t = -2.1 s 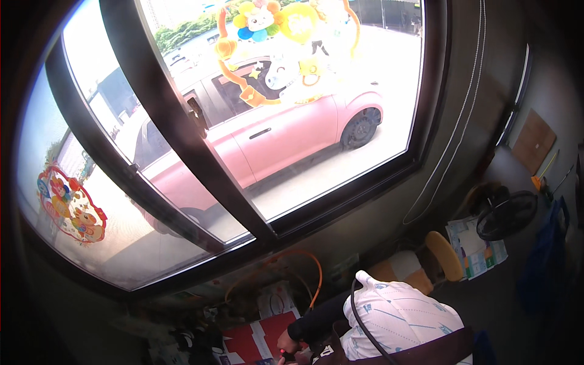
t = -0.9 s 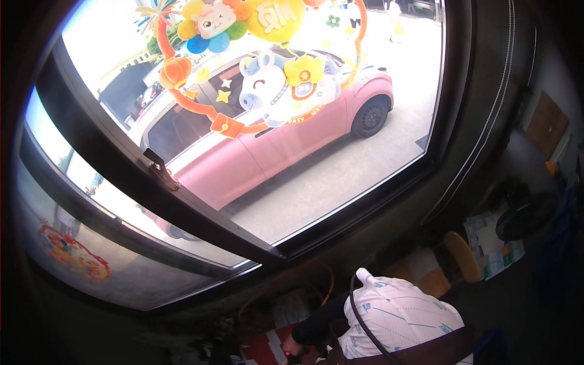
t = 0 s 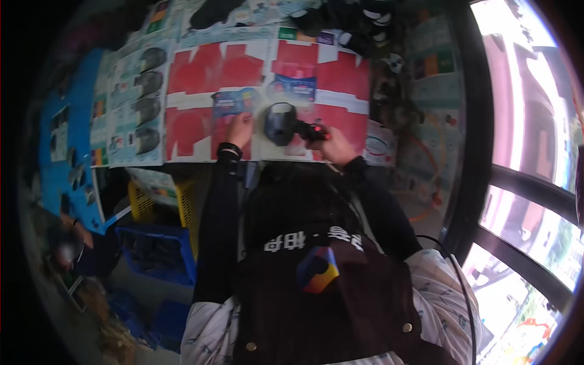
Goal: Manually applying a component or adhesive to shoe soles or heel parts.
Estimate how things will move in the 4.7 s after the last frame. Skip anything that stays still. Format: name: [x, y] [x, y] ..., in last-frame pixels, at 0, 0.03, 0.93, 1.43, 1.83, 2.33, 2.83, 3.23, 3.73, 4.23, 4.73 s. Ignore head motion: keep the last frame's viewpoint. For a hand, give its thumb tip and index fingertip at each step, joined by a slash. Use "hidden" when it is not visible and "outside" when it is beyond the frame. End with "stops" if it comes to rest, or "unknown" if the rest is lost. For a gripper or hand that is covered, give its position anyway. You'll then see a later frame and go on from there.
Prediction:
black glue spray gun: [310, 131] [310, 130] [302, 133] [310, 134] [316, 117] [303, 116] [307, 126] [356, 135] [351, 131] [340, 132] [330, 133]
black shoe toe piece with white patch: [279, 123] [280, 123] [281, 122] [284, 122] [283, 122] [286, 123] [286, 123] [285, 122] [185, 68] [124, 72] [129, 69]
left hand: [251, 119]/[250, 116] [256, 118]/[256, 116] [267, 121]/[269, 118] [271, 123]/[270, 117] [267, 122]/[266, 118] [236, 126]/[235, 123] [239, 121]/[240, 121] [273, 121]/[269, 123] [167, 84]/[172, 81] [119, 86]/[122, 84] [138, 66]/[135, 70]
right hand: [312, 147]/[310, 137] [310, 146]/[309, 136] [307, 147]/[303, 141] [315, 144]/[314, 139] [321, 130]/[321, 122] [308, 132]/[306, 125] [312, 142]/[308, 135] [360, 149]/[353, 139] [356, 145]/[348, 135] [343, 146]/[338, 135] [327, 148]/[330, 134]

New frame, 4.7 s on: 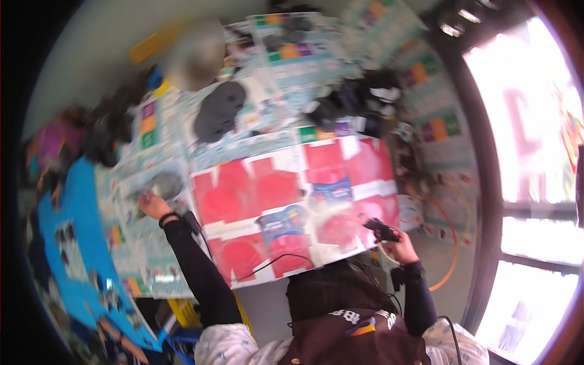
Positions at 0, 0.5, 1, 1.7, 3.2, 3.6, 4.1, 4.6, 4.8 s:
black glue spray gun: [381, 231] [401, 248] [393, 235] [364, 223] [372, 221] [368, 223] [359, 226] [363, 215] [361, 215]
black shoe toe piece with white patch: hidden [320, 112] [340, 254] [341, 233] [339, 233] [342, 236] [341, 234] [345, 235] [346, 235]
left hand: [146, 190]/[144, 194] [317, 116]/[305, 122] [325, 253]/[319, 251] [327, 235]/[318, 232] [322, 231]/[320, 227] [317, 242]/[303, 226] [323, 239]/[319, 231] [327, 238]/[323, 232] [328, 237]/[324, 231]
right hand: [385, 245]/[381, 230] [404, 262]/[400, 250] [401, 246]/[394, 238] [371, 235]/[365, 224] [382, 229]/[371, 225] [375, 235]/[369, 228] [369, 234]/[362, 227] [370, 226]/[364, 218] [371, 228]/[363, 217]

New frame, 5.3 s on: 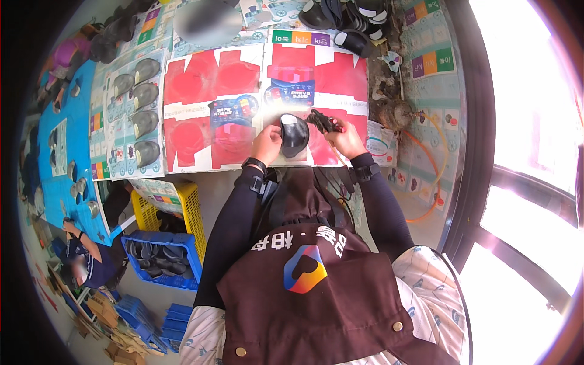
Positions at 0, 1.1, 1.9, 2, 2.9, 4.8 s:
black glue spray gun: [323, 122] [312, 137] [301, 122] [300, 123] [298, 134] [321, 125]
left hand: [278, 136]/[278, 131] [253, 136]/[252, 131] [240, 147]/[242, 143] [240, 147]/[241, 144] [238, 139]/[237, 136] [278, 133]/[276, 136]
right hand: [329, 137]/[328, 128] [319, 146]/[314, 136] [308, 137]/[304, 128] [307, 137]/[303, 129] [306, 142]/[304, 136] [326, 140]/[324, 131]

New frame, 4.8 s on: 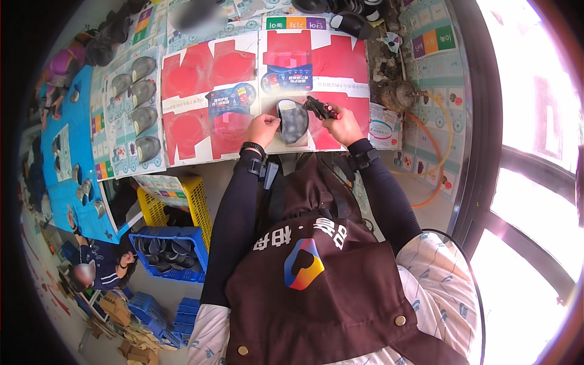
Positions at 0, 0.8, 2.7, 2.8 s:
black glue spray gun: [320, 109] [350, 115] [353, 148] [349, 150]
black shoe toe piece with white patch: [292, 121] [199, 114] [124, 115] [124, 115]
left hand: [278, 120]/[276, 122] [186, 117]/[193, 115] outside outside
right hand: [325, 124]/[324, 114] [354, 129]/[347, 118] [353, 162]/[354, 151] [349, 163]/[350, 152]

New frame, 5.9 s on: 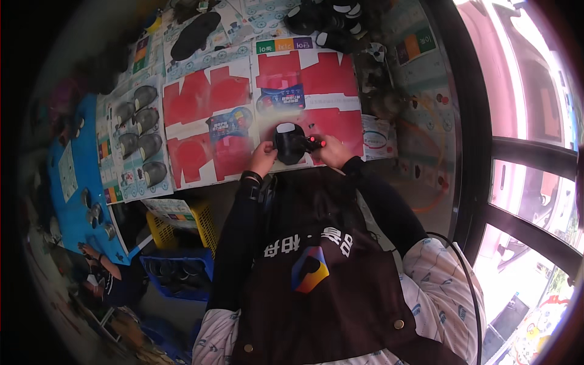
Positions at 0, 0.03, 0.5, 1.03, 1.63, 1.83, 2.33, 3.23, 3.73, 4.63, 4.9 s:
black glue spray gun: [310, 142] [310, 142] [308, 130] [309, 124] [319, 130] [320, 134] [317, 141] [293, 127] [290, 127] [297, 141] [298, 145]
black shoe toe piece with white patch: [289, 143] [289, 143] [288, 143] [288, 142] [291, 143] [291, 143] [287, 143] [278, 145] stops
left hand: [276, 150]/[273, 145] [276, 150]/[274, 145] [276, 149]/[275, 145] [276, 149]/[275, 145] [279, 148]/[279, 143] [279, 147]/[279, 143] [276, 148]/[274, 143] [239, 159]/[240, 155] [237, 160]/[237, 157] [260, 143]/[260, 143] [263, 141]/[265, 143]
right hand: [314, 152]/[312, 144] [312, 153]/[310, 146] [315, 144]/[313, 134] [317, 136]/[314, 126] [325, 139]/[324, 130] [325, 146]/[323, 138] [324, 152]/[320, 143] [301, 138]/[301, 128] [297, 140]/[295, 132] [306, 154]/[301, 146] [307, 153]/[302, 142]

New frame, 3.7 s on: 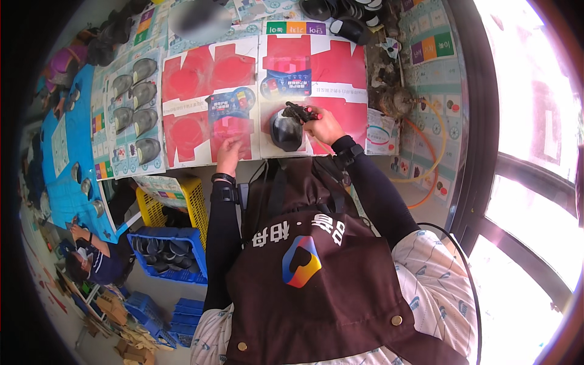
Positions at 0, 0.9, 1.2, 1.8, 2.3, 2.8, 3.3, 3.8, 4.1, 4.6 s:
black glue spray gun: [300, 113] [306, 129] [307, 132] [313, 138] [321, 127] [322, 126] [344, 116] [324, 120] [312, 118] [303, 115]
black shoe toe piece with white patch: [287, 130] [287, 130] [287, 129] [292, 129] [294, 130] [292, 130] [154, 141] [118, 152] [117, 145] [113, 143]
left hand: [239, 141]/[239, 138] [265, 126]/[265, 126] [268, 125]/[269, 127] [277, 125]/[276, 127] [281, 128]/[279, 129] [282, 129]/[278, 133] [161, 146]/[162, 144] [127, 164]/[127, 160] [130, 156]/[130, 152] [124, 154]/[127, 149]
right hand: [306, 127]/[304, 119] [314, 143]/[309, 134] [315, 142]/[311, 130] [318, 146]/[315, 139] [329, 137]/[326, 130] [330, 140]/[328, 127] [346, 130]/[340, 120] [325, 133]/[321, 123] [313, 131]/[309, 119] [306, 130]/[302, 117]

